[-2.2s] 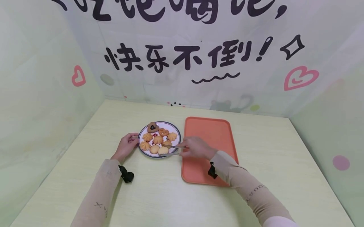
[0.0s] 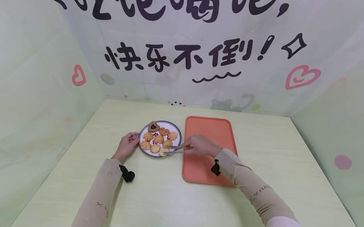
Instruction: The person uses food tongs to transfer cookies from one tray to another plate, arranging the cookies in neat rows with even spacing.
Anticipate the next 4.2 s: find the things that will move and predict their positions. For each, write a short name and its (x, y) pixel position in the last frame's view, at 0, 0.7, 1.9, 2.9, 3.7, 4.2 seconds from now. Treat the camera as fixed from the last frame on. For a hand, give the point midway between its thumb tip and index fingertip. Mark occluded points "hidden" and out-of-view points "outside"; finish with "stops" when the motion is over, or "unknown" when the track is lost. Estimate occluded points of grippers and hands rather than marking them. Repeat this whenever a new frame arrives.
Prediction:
metal food tongs: (178, 149) (180, 149) (178, 149) (201, 140) (228, 137) (245, 135)
right hand: (183, 151) (184, 152) (183, 151) (205, 142) (233, 141) (249, 138)

